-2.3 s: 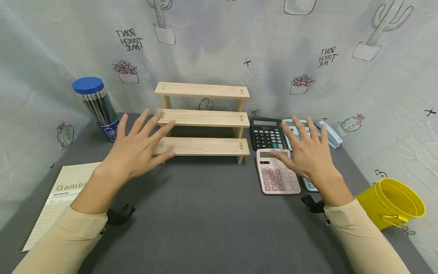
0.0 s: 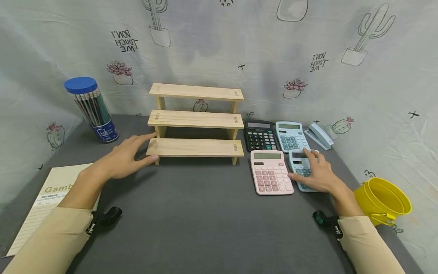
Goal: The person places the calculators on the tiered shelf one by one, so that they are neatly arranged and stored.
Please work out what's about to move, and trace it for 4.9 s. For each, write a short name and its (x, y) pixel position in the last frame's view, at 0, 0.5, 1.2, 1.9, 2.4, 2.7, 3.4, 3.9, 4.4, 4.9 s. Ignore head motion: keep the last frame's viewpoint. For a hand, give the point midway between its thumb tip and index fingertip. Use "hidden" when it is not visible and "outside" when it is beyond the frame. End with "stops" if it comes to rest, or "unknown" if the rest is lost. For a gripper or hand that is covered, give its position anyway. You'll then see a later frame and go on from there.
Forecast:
light blue calculator: (307, 170) (306, 169) (307, 168) (301, 155) (290, 147) (282, 141) (261, 131) (243, 121) (226, 109) (209, 99)
right hand: (296, 162) (299, 165) (304, 162) (299, 149) (286, 143) (278, 138) (253, 130) (237, 119) (220, 106) (201, 96)

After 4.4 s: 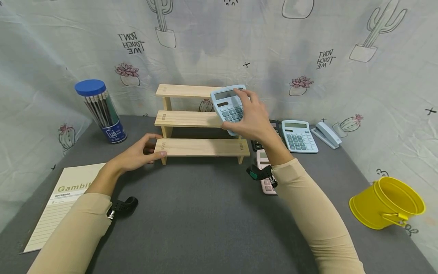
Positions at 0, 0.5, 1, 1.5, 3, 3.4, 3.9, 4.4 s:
light blue calculator: (233, 109) (215, 99) (200, 91) (193, 87) (185, 84) stops
right hand: (226, 106) (207, 96) (191, 89) (184, 85) (175, 88) unknown

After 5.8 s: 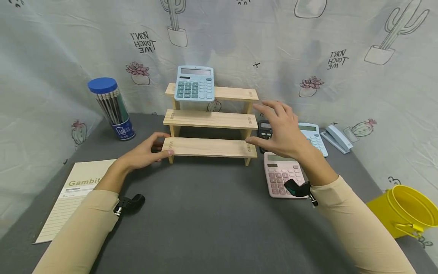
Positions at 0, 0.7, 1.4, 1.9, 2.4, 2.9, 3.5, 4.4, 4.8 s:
pink calculator: (287, 175) (287, 175) (287, 175) (287, 175) (287, 175) (286, 175) (286, 174) (289, 150) (279, 140)
right hand: (249, 123) (270, 142) (272, 154) (275, 160) (273, 164) (269, 172) (272, 171) (277, 151) (267, 141)

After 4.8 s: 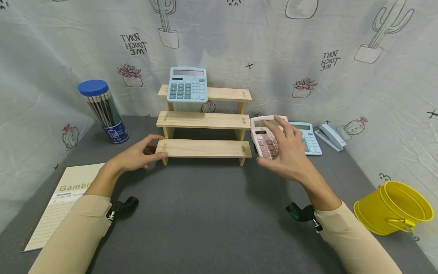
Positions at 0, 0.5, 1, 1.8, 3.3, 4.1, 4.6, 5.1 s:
pink calculator: (271, 139) (260, 126) (253, 109) (238, 94) (231, 89) (225, 86) stops
right hand: (260, 141) (248, 125) (239, 109) (224, 95) (213, 93) stops

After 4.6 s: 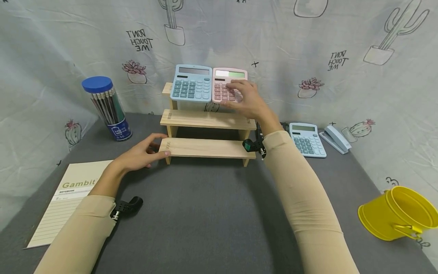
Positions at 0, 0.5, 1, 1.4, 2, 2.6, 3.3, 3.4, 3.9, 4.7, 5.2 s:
right hand: (222, 93) (222, 93) (229, 93) (245, 100) (272, 114) (283, 120) (294, 125) (296, 125) (299, 129) (296, 136) (296, 139)

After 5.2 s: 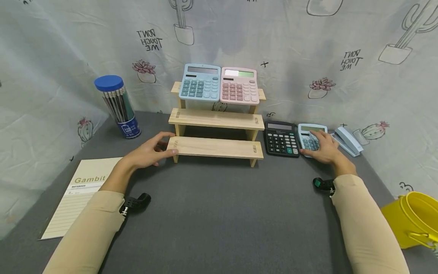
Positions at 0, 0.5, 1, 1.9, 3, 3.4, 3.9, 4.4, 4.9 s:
light blue calculator: (315, 140) (316, 139) (321, 134) (311, 130) (276, 139) (261, 140) (246, 138) (233, 135) (224, 132)
right hand: (306, 140) (310, 135) (313, 131) (302, 133) (272, 147) (257, 148) (242, 146) (229, 143) (219, 137)

